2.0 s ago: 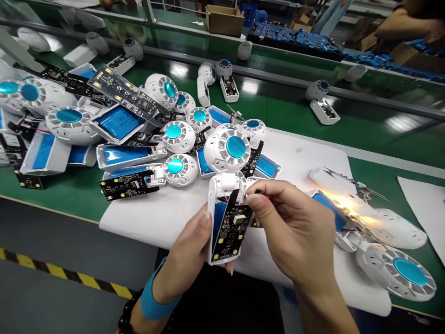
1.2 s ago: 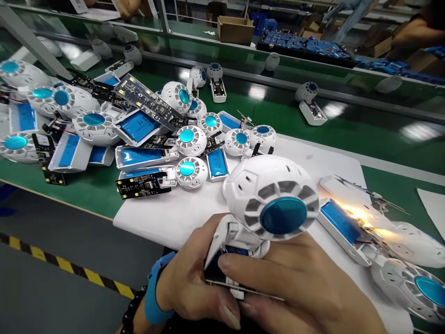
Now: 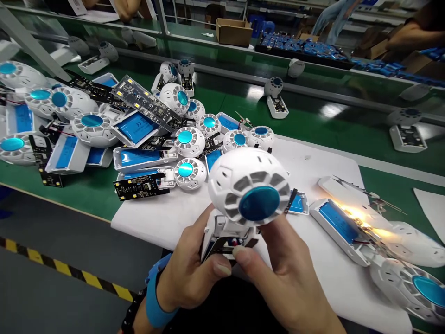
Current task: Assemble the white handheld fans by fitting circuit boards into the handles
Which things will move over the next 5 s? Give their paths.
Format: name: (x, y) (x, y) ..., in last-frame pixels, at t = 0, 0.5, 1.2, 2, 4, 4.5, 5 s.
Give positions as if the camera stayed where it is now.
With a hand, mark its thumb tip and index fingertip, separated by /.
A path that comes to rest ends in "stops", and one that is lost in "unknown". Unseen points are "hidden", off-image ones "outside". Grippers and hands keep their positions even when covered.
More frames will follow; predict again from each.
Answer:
white handheld fan with circuit board: hidden (245, 198) (259, 200) (175, 213) (296, 94) stops
white handheld fan with circuit board: (239, 143) (239, 143) (239, 143) (239, 143) (193, 207) (218, 207) (214, 204)
left hand: (230, 253)/(244, 212) (244, 244)/(241, 200) (254, 259)/(249, 212) (191, 202)/(202, 204) unknown
right hand: (235, 239)/(237, 211) (242, 216)/(239, 205) (242, 205)/(236, 204) (189, 268)/(208, 201) (220, 253)/(214, 216) (240, 210)/(243, 236) (234, 213)/(237, 232)

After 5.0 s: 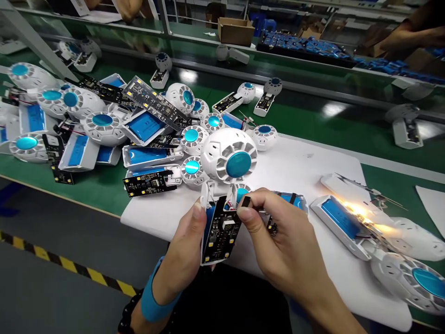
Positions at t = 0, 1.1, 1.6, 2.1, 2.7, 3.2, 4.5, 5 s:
white handheld fan with circuit board: (224, 197) (234, 172) (270, 202) (268, 200) (255, 194) (266, 189) (216, 212) (232, 198)
right hand: (241, 206)/(244, 224) (244, 194)/(242, 204) (237, 247)/(221, 250) (260, 245)/(247, 251) (250, 231)/(241, 237) (255, 198)/(252, 194) (234, 232)/(219, 182) (257, 269)/(234, 215)

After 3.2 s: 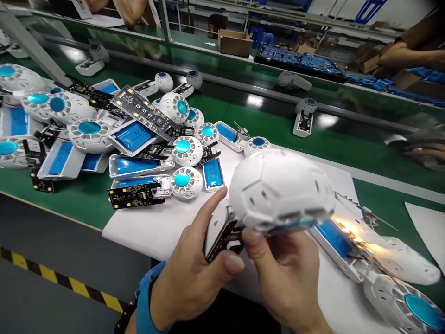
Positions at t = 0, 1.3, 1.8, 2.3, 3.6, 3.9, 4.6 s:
white handheld fan with circuit board: (254, 213) (199, 241) (218, 221) (298, 124) stops
white handheld fan with circuit board: (260, 219) (260, 219) (260, 219) (260, 219) (227, 198) (243, 206) (234, 198)
left hand: (239, 246)/(225, 186) (227, 229)/(232, 228) (186, 230)/(200, 200) (215, 228)/(219, 226) (230, 214)/(212, 185) (237, 212)/(237, 190) (229, 224)/(230, 192)
right hand: (243, 221)/(240, 218) (217, 264)/(206, 203) (241, 307)/(222, 237) (297, 149)/(298, 139) (277, 210)/(258, 212) (269, 202)/(266, 213) (250, 223)/(246, 224)

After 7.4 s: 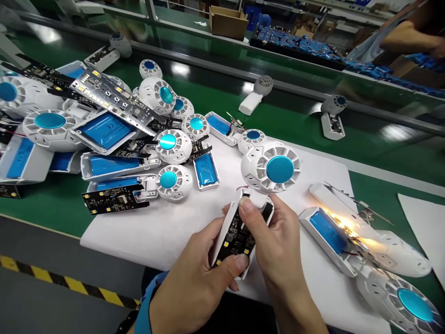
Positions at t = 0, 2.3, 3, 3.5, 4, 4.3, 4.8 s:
white handheld fan with circuit board: (253, 206) (309, 104) stops
white handheld fan with circuit board: (236, 135) (236, 135) (246, 238) (214, 197) (234, 223) (236, 219) (225, 206)
right hand: (242, 198)/(237, 205) (259, 139)/(265, 118) (285, 222)/(266, 211) (249, 196)/(240, 215) (260, 199)/(254, 218) (260, 208)/(250, 218) (240, 230)/(238, 224)

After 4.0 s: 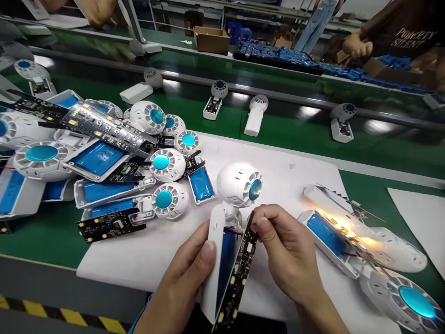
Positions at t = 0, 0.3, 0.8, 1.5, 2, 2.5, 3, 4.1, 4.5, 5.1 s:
white handheld fan with circuit board: (233, 237) (235, 233) (221, 222) (246, 248) (246, 242) (232, 240) (232, 224) (249, 228) (234, 231) (191, 253)
left hand: (210, 234)/(218, 215) (219, 232)/(238, 218) (223, 259)/(232, 228) (243, 319)/(248, 231) (244, 312)/(246, 230) (235, 299)/(236, 232) (225, 255)/(222, 202) (250, 267)/(239, 229) (250, 262)/(244, 230) (214, 232)/(213, 234)
right hand: (254, 213)/(251, 232) (255, 222)/(247, 234) (237, 248)/(234, 243) (231, 309)/(211, 280) (240, 299)/(219, 268) (233, 282)/(227, 271) (222, 242)/(214, 237) (232, 215)/(231, 209) (242, 208)/(214, 209) (208, 254)/(193, 224)

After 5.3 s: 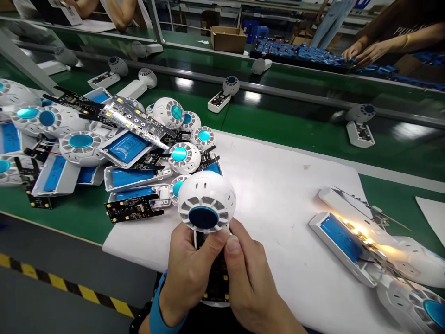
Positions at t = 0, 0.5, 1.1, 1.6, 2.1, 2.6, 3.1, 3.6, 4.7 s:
white handheld fan with circuit board: (209, 234) (202, 224) (353, 107) stops
white handheld fan with circuit board: (384, 237) (384, 237) (384, 237) (367, 214) (283, 254) (229, 211) (232, 214) (238, 225) (240, 231)
left hand: (231, 220)/(226, 222) (222, 209)/(225, 221) (242, 233)/(236, 224) (249, 238)/(247, 234) (239, 224)/(277, 256) (227, 230)/(225, 194) (221, 213)/(230, 203) (237, 282)/(244, 219) (240, 291)/(246, 216)
right hand: (222, 235)/(206, 211) (215, 272)/(214, 224) (280, 174)/(271, 161) (354, 217)/(364, 209) (314, 245)/(294, 232) (252, 224)/(248, 226) (248, 223)/(249, 239) (245, 286)/(230, 257) (257, 285)/(238, 256)

